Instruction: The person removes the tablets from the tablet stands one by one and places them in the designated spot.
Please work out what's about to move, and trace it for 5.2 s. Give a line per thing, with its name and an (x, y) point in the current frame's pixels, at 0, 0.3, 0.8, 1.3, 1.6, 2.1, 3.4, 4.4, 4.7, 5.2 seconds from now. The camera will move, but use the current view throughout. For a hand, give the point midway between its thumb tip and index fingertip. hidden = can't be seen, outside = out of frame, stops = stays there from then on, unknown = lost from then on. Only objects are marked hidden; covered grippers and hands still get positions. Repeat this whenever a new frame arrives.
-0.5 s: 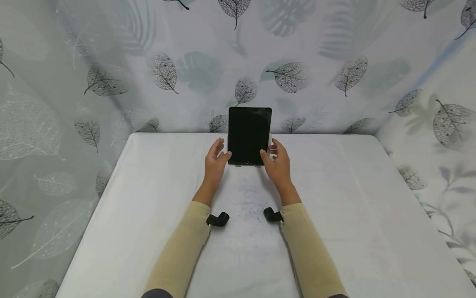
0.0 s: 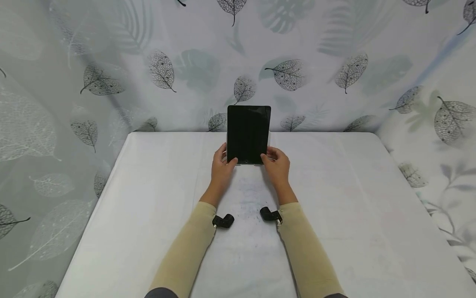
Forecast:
black tablet: (248, 135) (248, 135) (248, 135) (247, 135) (248, 134) (252, 126) (300, 144) (298, 159) stops
left hand: (233, 150) (232, 153) (232, 154) (231, 155) (231, 154) (235, 149) (287, 161) (289, 172) stops
right hand: (266, 151) (266, 154) (266, 156) (266, 157) (266, 157) (272, 147) (323, 158) (321, 170) stops

